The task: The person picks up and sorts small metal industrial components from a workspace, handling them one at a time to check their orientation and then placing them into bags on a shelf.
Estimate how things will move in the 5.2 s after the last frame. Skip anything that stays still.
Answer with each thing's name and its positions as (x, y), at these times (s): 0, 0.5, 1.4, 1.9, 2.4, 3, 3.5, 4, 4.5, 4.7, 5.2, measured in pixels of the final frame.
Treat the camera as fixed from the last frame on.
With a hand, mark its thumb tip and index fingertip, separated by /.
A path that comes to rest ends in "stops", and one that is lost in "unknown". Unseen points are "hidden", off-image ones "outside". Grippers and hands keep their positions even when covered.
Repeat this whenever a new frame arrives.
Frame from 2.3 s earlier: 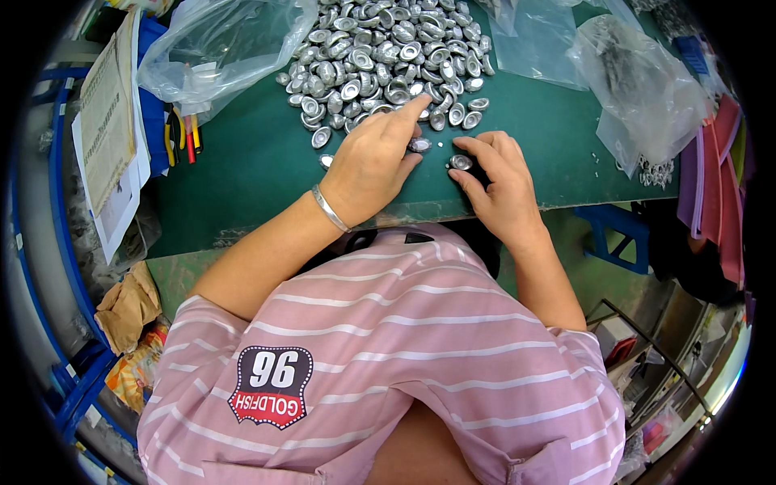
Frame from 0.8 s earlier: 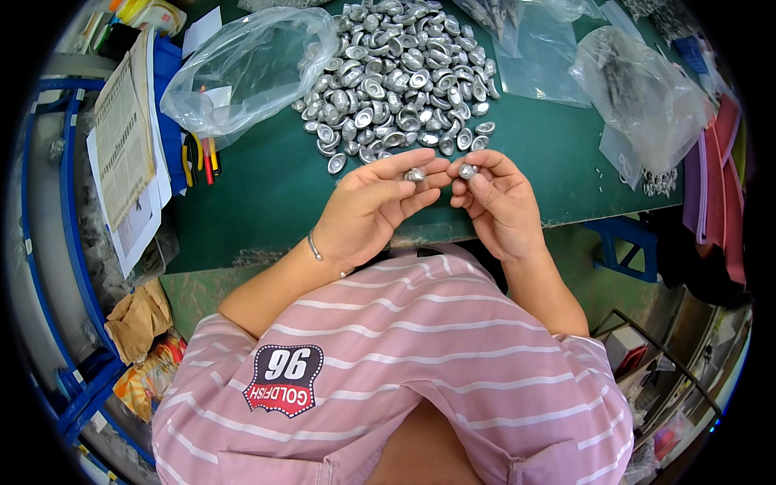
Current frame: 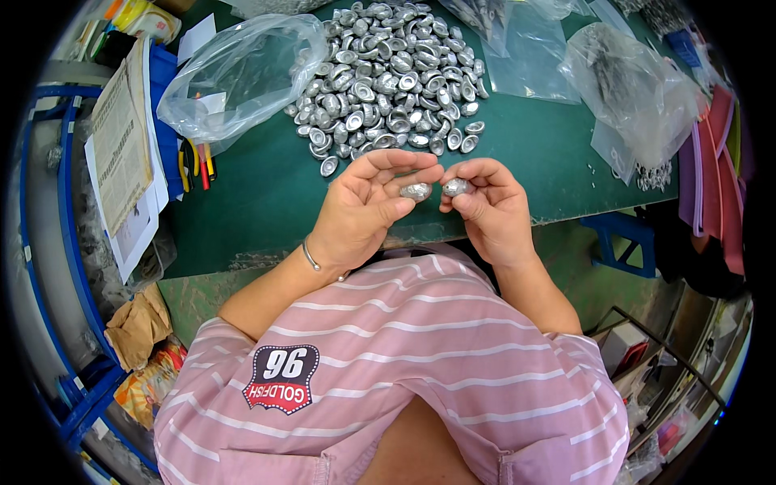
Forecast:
oval silver metal piece: (457, 187) (448, 193) (414, 194) (415, 197) hidden hidden hidden hidden hidden hidden hidden
oval silver metal piece: hidden hidden hidden hidden hidden (432, 157) (426, 162) (417, 165) hidden hidden hidden
oval silver metal piece: (469, 143) (469, 143) (469, 143) (469, 143) (469, 144) (473, 156) (469, 163) (488, 151) (505, 140) (518, 151) hidden
oval silver metal piece: (474, 127) (474, 127) (474, 127) (474, 127) (474, 127) (474, 127) (474, 127) (474, 127) (454, 140) (468, 144) (457, 135)
left hand: (412, 204)/(413, 156) (396, 187)/(401, 163) (416, 209)/(411, 179) (409, 209)/(391, 149) (432, 150)/(429, 134) (424, 151)/(436, 144) (423, 169)/(442, 152) (411, 163)/(435, 137) (438, 139)/(439, 126) (448, 146)/(450, 138) (424, 127)/(410, 126)
right hand: (459, 198)/(460, 168) (450, 208)/(452, 174) (429, 201)/(429, 187) (435, 197)/(440, 182) (459, 156)/(473, 131) (483, 163)/(476, 150) (482, 167)/(471, 156) (512, 148)/(502, 141) (507, 140)/(497, 139) (523, 149)/(506, 144) (457, 142)/(470, 134)

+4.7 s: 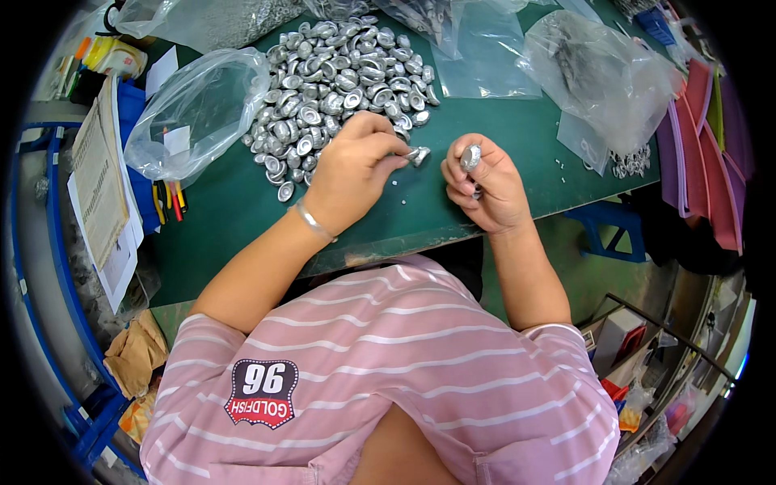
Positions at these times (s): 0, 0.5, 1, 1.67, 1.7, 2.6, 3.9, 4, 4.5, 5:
handful of silver metal pieces: hidden (331, 142) (356, 136) (336, 158) (337, 159) (363, 185) (310, 185) (308, 186) (313, 185) (320, 160)
handful of silver metal pieces: hidden hidden (449, 132) (460, 134) (447, 135) (429, 169) (412, 139) (411, 137) (425, 156) (387, 169)
left hand: (401, 159)/(401, 151) (373, 143)/(360, 144) (363, 131)/(374, 131) (357, 159)/(356, 152) (364, 164)/(362, 156) (370, 183)/(388, 175) (320, 130)/(329, 156) (317, 133)/(326, 159) (313, 167)/(335, 155) (333, 161)/(329, 148)
right hand: (476, 154)/(458, 151) (413, 153)/(426, 143) (417, 136)/(423, 127) (420, 139)/(425, 140) (409, 142)/(417, 142) (421, 156)/(401, 145) (378, 151)/(379, 133) (381, 147)/(382, 145) (435, 145)/(403, 132) (366, 168)/(361, 149)

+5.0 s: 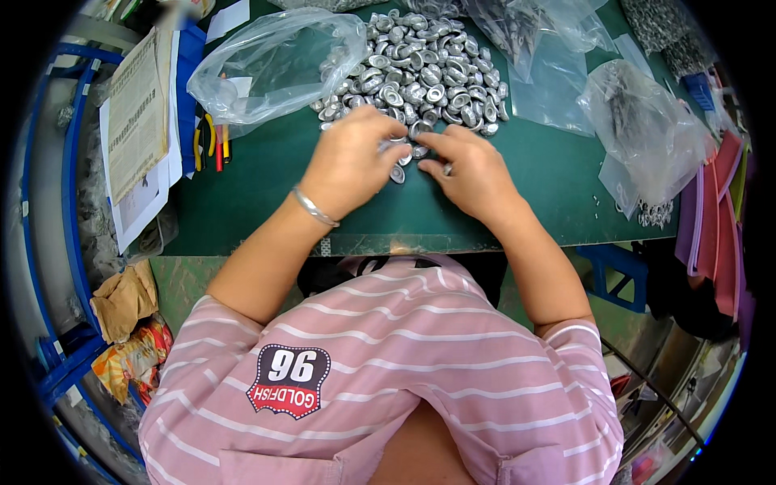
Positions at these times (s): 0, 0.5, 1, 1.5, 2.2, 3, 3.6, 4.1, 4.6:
handful of silver metal pieces: (388, 144) (391, 157) (375, 164) hidden hidden hidden hidden hidden hidden
handful of silver metal pieces: (447, 169) (482, 177) (485, 172) (488, 168) hidden hidden hidden hidden hidden
handful of silver metal pieces: hidden hidden hidden hidden hidden hidden (419, 164) (395, 178) (437, 173)
left hand: (401, 149)/(399, 134) (409, 156)/(419, 144) (395, 140)/(408, 132) (427, 147)/(423, 147) (357, 94)/(386, 91) (361, 160)/(364, 142) (381, 162)/(396, 145) (372, 168)/(373, 148) (388, 181)/(383, 168)
right hand: (428, 162)/(427, 144) (487, 154)/(457, 148) (437, 138)/(449, 124) (484, 145)/(469, 136) (345, 125)/(350, 108) (410, 170)/(393, 162) (423, 182)/(433, 149) (405, 194)/(405, 176) (426, 180)/(424, 172)

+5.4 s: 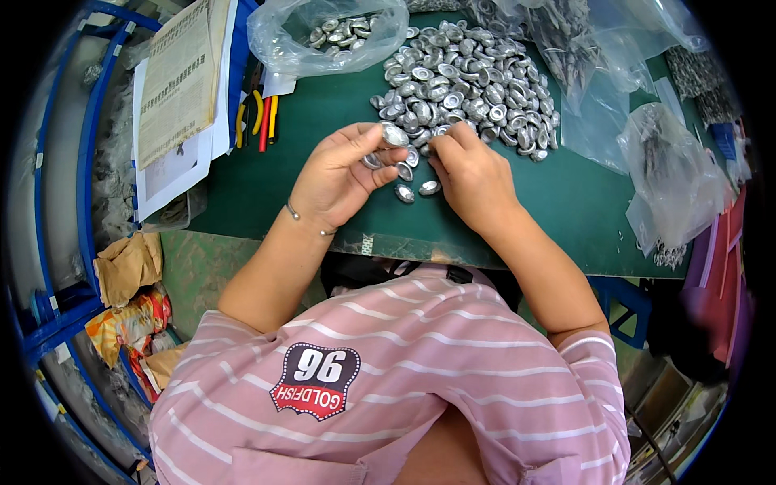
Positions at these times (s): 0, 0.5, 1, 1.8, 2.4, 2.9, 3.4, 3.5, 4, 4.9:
handful of silver metal pieces: (382, 148) (352, 154) (355, 160) (358, 170) (349, 169) (368, 158) (358, 137) (378, 150) (397, 174) (314, 19)
handful of silver metal pieces: (487, 177) (487, 168) (455, 178) (472, 165) (470, 168) (468, 172) (483, 172) (485, 172) (501, 173) hidden
open clear plastic bag: (327, 35) (327, 35) (327, 35) (327, 35) (327, 35) (327, 35) (327, 35) (327, 35) (327, 35) (315, 12)
left hand: (370, 126)/(386, 132) (371, 141)/(376, 139) (411, 164)/(406, 159) (397, 182)/(393, 175) (351, 134)/(365, 149) (395, 160)/(385, 155) (391, 138)/(388, 135) (396, 153)/(395, 141) (420, 140)/(425, 164) outside
right hand: (443, 162)/(441, 155) (476, 158)/(471, 150) (451, 182)/(443, 175) (475, 157)/(469, 163) (419, 169)/(427, 156) (463, 166)/(454, 162) (465, 122)/(466, 112) (462, 123)/(464, 113) (499, 152)/(482, 144) (442, 185)/(453, 165)

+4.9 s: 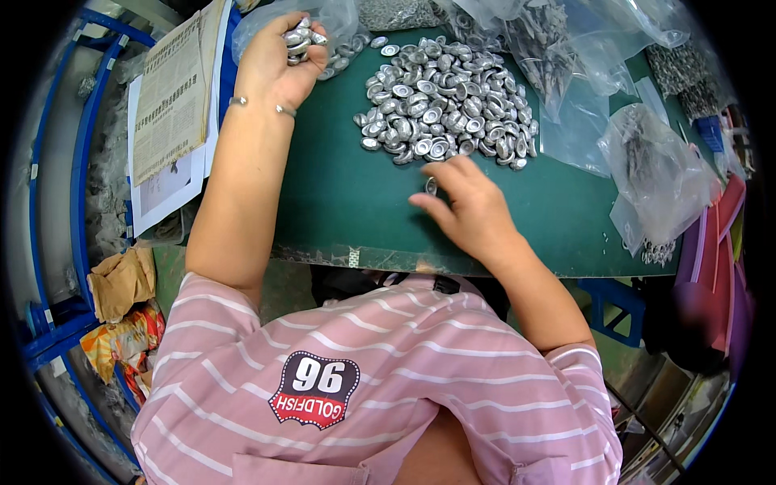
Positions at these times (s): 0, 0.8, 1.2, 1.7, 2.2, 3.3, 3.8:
handful of silver metal pieces: hidden hidden hidden (419, 181) hidden hidden (358, 168)
handful of silver metal pieces: hidden hidden hidden (492, 200) hidden (469, 173) (483, 183)
open clear plastic bag: (303, 33) (318, 45) (312, 53) stops
left hand: (293, 17)/(303, 18) (351, 47)/(347, 33) (420, 164)/(424, 152) (412, 160)/(422, 167) (407, 173)/(405, 164) (402, 152)/(394, 141) (362, 145)/(364, 145)
right hand: (425, 198)/(435, 179) (464, 163)/(468, 154) (457, 174)/(458, 157) (498, 190)/(494, 173) (444, 168)/(452, 165) (460, 175)/(462, 176) (462, 169)/(456, 164)

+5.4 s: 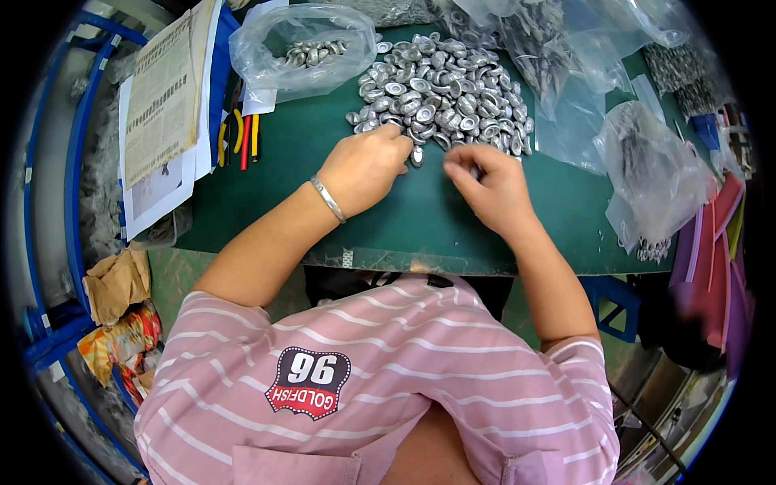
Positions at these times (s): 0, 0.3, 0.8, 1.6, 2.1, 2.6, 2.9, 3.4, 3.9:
handful of silver metal pieces: hidden hidden (369, 196) (367, 170) (397, 192) (429, 217) (389, 194) hidden hidden
handful of silver metal pieces: hidden hidden (470, 193) (450, 155) (463, 170) (477, 186) hidden hidden hidden
left hand: (400, 170)/(401, 151) (401, 190)/(396, 175) (372, 170)/(392, 179) (397, 169)/(388, 161) (427, 169)/(419, 166) (430, 168)/(457, 192) (385, 147)/(399, 156) (313, 34)/(308, 28) (399, 170)/(399, 152)
right hand: (457, 178)/(458, 174) (442, 153)/(447, 144) (469, 184)/(458, 175) (443, 157)/(440, 150) (461, 163)/(470, 154) (465, 185)/(463, 173) (449, 180)/(451, 165) (465, 174)/(461, 168) (456, 160)/(457, 147)

